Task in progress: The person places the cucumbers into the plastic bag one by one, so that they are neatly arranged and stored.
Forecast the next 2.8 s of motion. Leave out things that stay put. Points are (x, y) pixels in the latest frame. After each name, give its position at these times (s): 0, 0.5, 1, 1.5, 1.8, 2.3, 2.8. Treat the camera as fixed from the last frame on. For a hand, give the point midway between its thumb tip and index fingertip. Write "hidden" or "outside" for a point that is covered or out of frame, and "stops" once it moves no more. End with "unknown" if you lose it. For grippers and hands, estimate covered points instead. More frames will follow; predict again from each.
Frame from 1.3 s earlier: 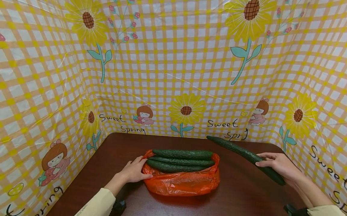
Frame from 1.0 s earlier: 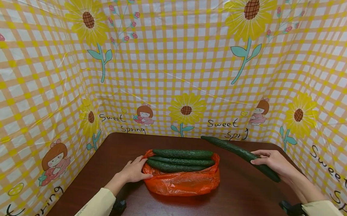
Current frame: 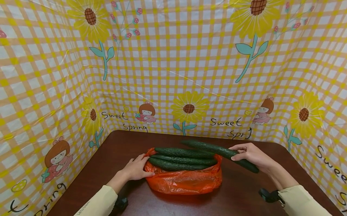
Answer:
long dark green cucumber: (221, 152) (210, 152) (196, 155) (188, 156) (185, 157) stops
right hand: (237, 153) (227, 152) (216, 152) (207, 152) (204, 152) (204, 155) (204, 157)

